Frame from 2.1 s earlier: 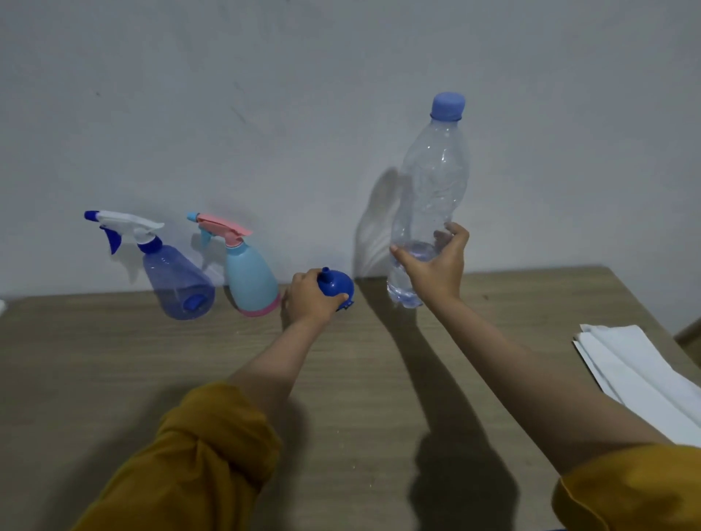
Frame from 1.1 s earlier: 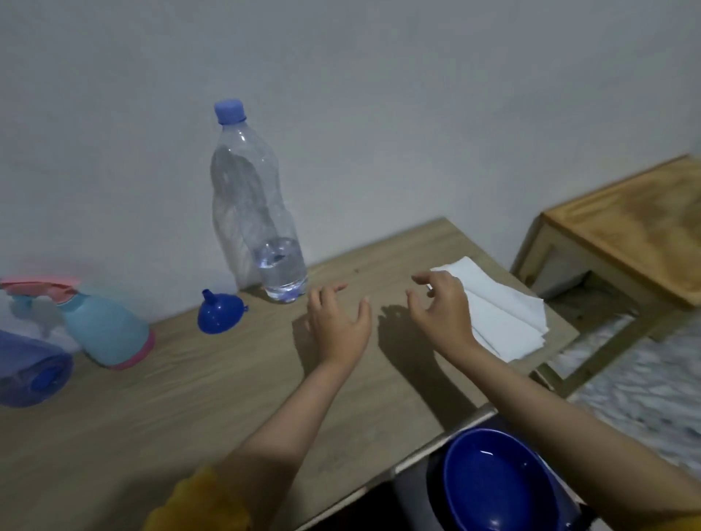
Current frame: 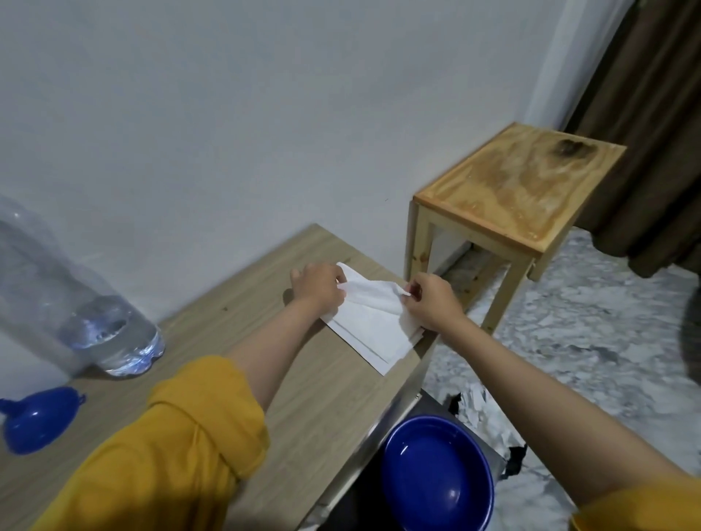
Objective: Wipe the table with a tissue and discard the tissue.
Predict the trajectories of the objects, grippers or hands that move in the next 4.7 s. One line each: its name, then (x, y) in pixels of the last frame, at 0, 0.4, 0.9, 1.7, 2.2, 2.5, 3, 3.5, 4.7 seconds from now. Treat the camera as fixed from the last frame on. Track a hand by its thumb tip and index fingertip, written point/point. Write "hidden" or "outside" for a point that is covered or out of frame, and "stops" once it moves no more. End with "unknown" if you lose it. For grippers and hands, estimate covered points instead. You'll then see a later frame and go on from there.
white tissue sheet: (373, 309) (365, 295) (372, 255) (371, 228) (370, 222) (339, 227) outside hidden outside
left hand: (337, 287)/(344, 282) (313, 254)/(317, 257) (295, 170)/(309, 179) (275, 124)/(292, 132) (286, 132)/(300, 138) (248, 166)/(256, 165) outside unknown
right hand: (402, 293)/(412, 298) (402, 270)/(409, 280) (442, 203)/(441, 212) (468, 154)/(470, 166) (451, 151)/(450, 161) (389, 179)/(386, 196) outside unknown

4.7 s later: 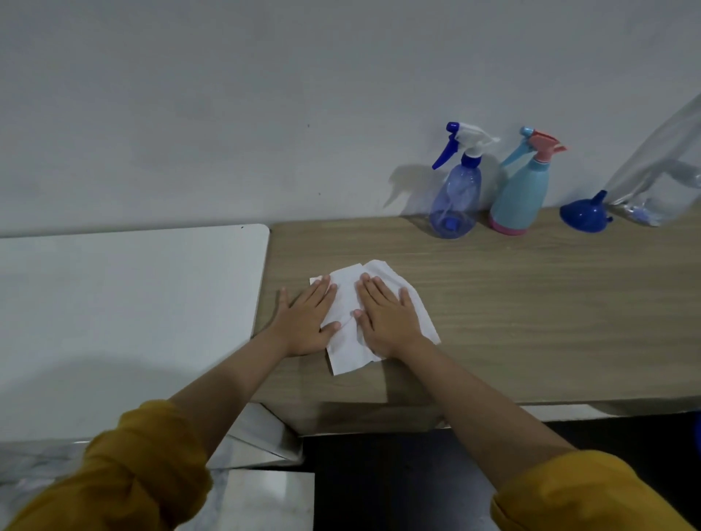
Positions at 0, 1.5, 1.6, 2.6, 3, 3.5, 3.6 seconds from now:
white tissue sheet: (361, 315) (644, 338) (668, 338) (644, 286) (537, 284) (420, 305) (400, 313)
left hand: (340, 321)/(333, 281) (634, 334)/(629, 294) (659, 334)/(651, 294) (638, 281)/(633, 252) (530, 278)/(525, 249) (412, 303)/(408, 272) (391, 310)/(388, 277)
right hand: (358, 308)/(361, 278) (677, 335)/(657, 303) (700, 334)/(679, 303) (647, 273)/(650, 248) (536, 272)/(540, 247) (418, 291)/(426, 265) (397, 300)/(403, 272)

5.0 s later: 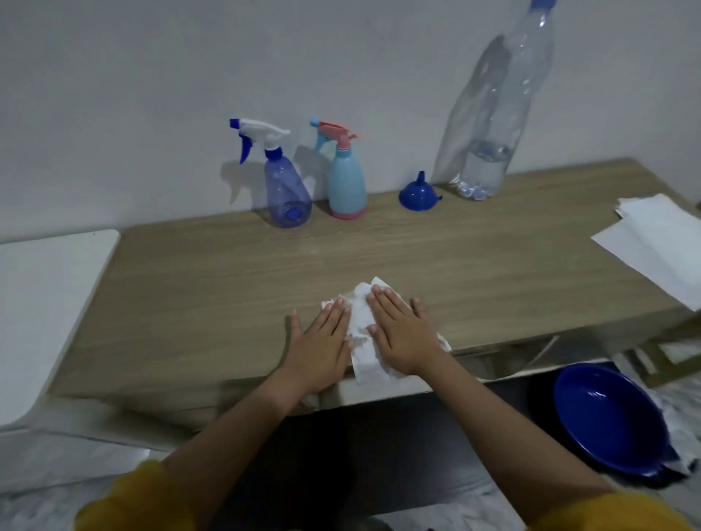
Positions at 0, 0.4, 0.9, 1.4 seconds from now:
white tissue sheet: (366, 330) (472, 324) (558, 320) outside
left hand: (351, 335)/(348, 302) (461, 319)/(452, 287) (556, 295)/(554, 283) outside
right hand: (375, 323)/(371, 289) (486, 316)/(470, 284) (565, 298)/(569, 285) outside

